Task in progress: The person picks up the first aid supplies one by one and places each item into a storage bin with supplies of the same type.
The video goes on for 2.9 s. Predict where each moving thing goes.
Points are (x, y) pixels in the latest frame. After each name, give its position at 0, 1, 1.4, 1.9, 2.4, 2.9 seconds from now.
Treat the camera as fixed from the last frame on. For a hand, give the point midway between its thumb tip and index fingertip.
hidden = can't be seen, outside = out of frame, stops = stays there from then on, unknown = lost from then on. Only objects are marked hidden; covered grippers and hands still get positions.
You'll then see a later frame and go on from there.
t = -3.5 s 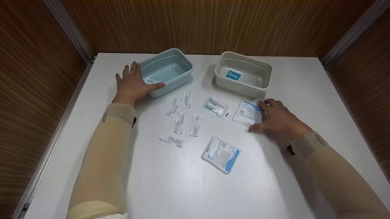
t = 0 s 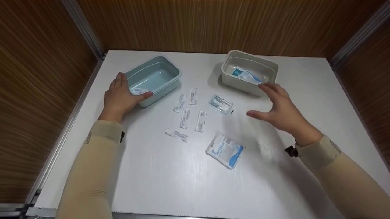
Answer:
white and blue surgical packet: (225, 150) (224, 150) (224, 149) (227, 147) (241, 113) (255, 80)
right hand: (255, 98) (232, 151) (234, 153) (236, 148) (248, 116) (260, 86)

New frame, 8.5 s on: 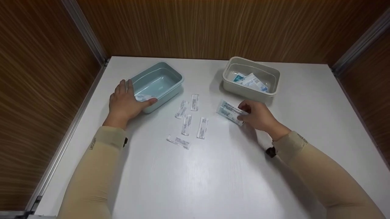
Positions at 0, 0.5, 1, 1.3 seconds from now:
clear teal printed sachet: (231, 113) (242, 98) (263, 71) (265, 69)
right hand: (241, 112) (252, 101) (268, 77) (270, 74)

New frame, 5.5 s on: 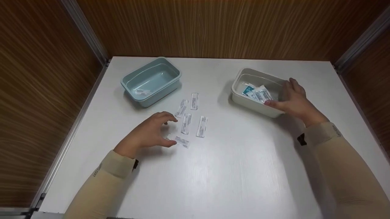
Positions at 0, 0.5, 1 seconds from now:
left hand: (180, 132) (175, 136) (173, 140)

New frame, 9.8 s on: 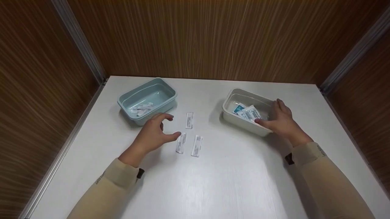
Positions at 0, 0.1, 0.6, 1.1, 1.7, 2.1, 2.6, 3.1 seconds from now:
left hand: (181, 125) (183, 128) (188, 140) (185, 140) (185, 141) (185, 143) (185, 145) (185, 140)

